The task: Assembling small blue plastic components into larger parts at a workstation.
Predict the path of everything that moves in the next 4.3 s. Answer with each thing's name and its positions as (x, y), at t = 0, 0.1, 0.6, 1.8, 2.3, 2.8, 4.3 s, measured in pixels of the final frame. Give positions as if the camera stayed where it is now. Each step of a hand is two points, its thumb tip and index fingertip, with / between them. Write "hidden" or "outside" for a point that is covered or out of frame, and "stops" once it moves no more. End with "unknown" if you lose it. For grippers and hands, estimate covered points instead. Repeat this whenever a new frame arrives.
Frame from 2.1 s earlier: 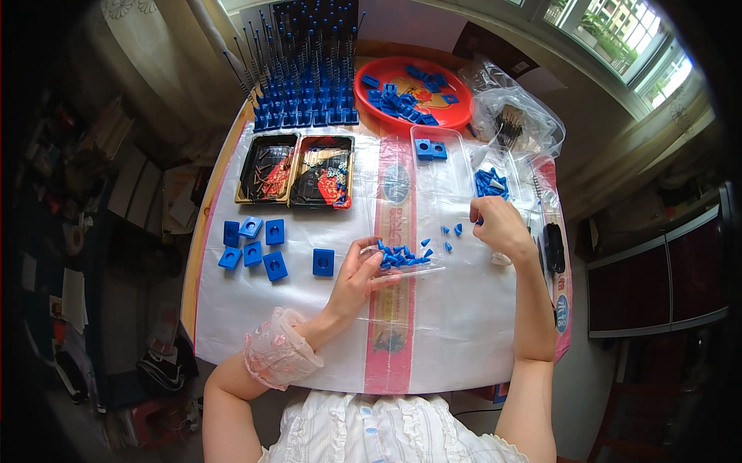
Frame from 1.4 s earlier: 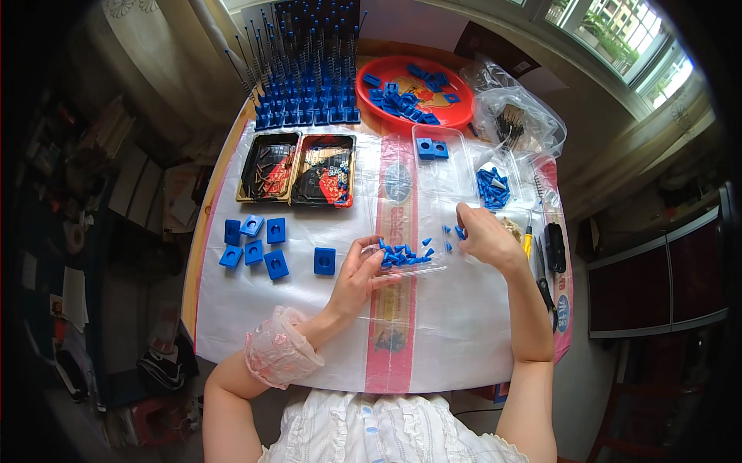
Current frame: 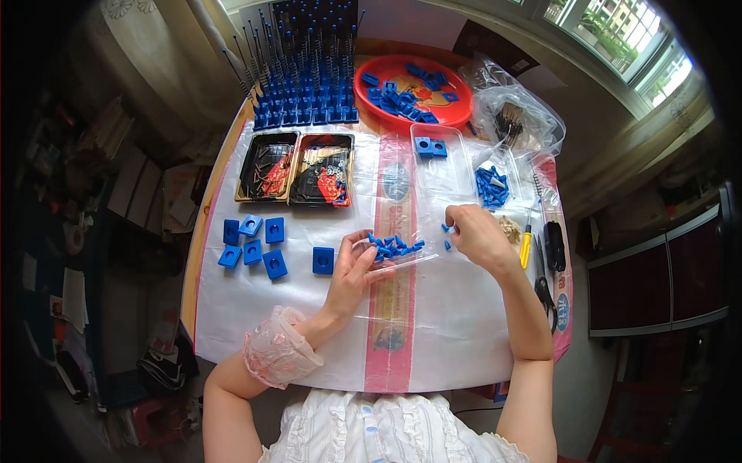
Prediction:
clear plastic tray of small blue caps: (395, 225) (395, 226) (415, 240) (424, 248) stops
left hand: (370, 248)/(370, 232) (372, 248)/(372, 233) (381, 254)/(385, 238) (386, 259)/(392, 243) stops
right hand: (457, 232)/(453, 224) (458, 225)/(456, 218) (403, 275)/(396, 264) (423, 242)/(413, 236) (425, 248)/(411, 242) (421, 254)/(407, 251) (428, 270)/(417, 274)

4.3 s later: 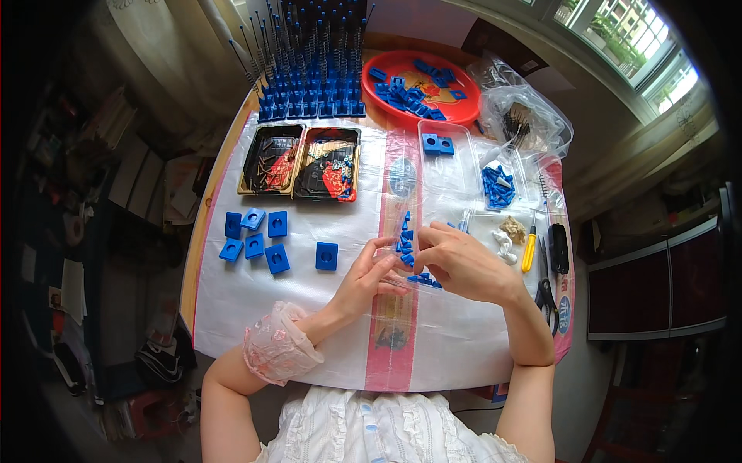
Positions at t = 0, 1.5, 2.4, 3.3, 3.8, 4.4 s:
clear plastic tray of small blue caps: (430, 247) (427, 246) (409, 222) (409, 209) (394, 204) (392, 189)
left hand: (391, 255)/(398, 241) (391, 255)/(396, 240) (381, 249)/(373, 221) (378, 246)/(376, 221) (350, 239)/(372, 220) (360, 236)/(375, 225)
right hand: (434, 268)/(424, 272) (460, 246)/(451, 243) (456, 231)/(455, 220) (442, 248)/(441, 235) (432, 246)/(434, 242) (426, 231)/(428, 230)

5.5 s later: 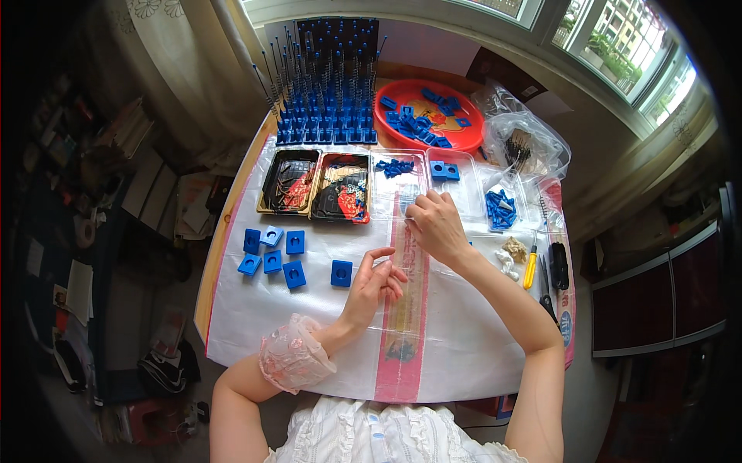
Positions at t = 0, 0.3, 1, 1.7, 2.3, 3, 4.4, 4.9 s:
left hand: (386, 262)/(394, 252) (386, 262)/(395, 252) (385, 261)/(395, 253) (385, 263)/(397, 257) (389, 262)/(402, 262) (391, 263)/(405, 267) stops
right hand: (410, 221)/(414, 218) (409, 217)/(415, 217) (417, 219)/(418, 214) (475, 262)/(478, 253) (456, 254)/(457, 250) (453, 249)/(463, 255) (381, 197)/(397, 195) (383, 184)/(396, 184)

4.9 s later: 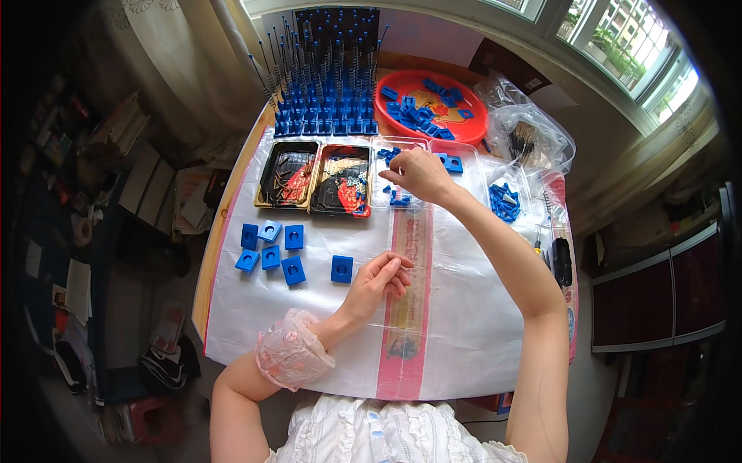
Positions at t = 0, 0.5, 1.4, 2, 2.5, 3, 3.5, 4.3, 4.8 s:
right hand: (383, 176)/(397, 176) (398, 188)/(411, 192) (361, 193)/(358, 189) (359, 191)/(356, 189) (362, 197)/(358, 193) (359, 181)/(355, 181) (357, 190)/(352, 189) (357, 186)/(353, 184) (350, 185)/(344, 185)

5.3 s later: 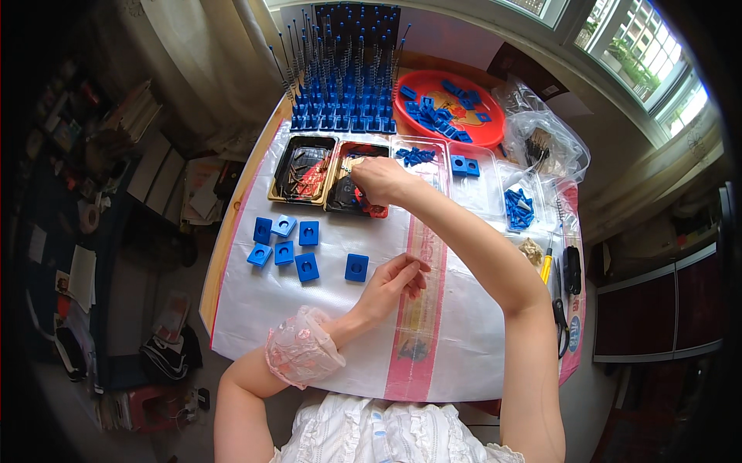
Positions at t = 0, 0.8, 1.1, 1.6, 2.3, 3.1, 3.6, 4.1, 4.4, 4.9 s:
right hand: (375, 192)/(366, 186) (353, 195)/(347, 193) (345, 184)/(340, 183) (354, 188)/(346, 189) (342, 186)/(340, 182) (347, 182)/(339, 177) (345, 188)/(335, 189) (374, 181)/(365, 178) (369, 185)/(362, 182) (365, 182)/(360, 180)

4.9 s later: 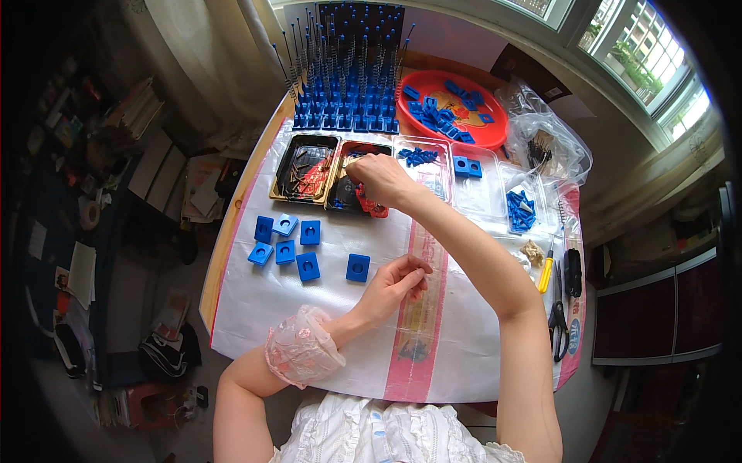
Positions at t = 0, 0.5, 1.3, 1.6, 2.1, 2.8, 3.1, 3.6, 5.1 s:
left hand: (421, 271)/(430, 271) (421, 271)/(430, 271) (421, 271)/(430, 272) (421, 272)/(430, 271) (422, 271)/(430, 272) (379, 229)/(377, 227) (354, 222)/(357, 209) unknown
right hand: (368, 182)/(362, 180) (350, 189)/(346, 186) (365, 180)/(359, 177) (357, 182)/(351, 178) (362, 199)/(359, 193) (378, 199)/(374, 194) (379, 202)/(377, 196) (383, 205)/(378, 195) (381, 180)/(377, 180)

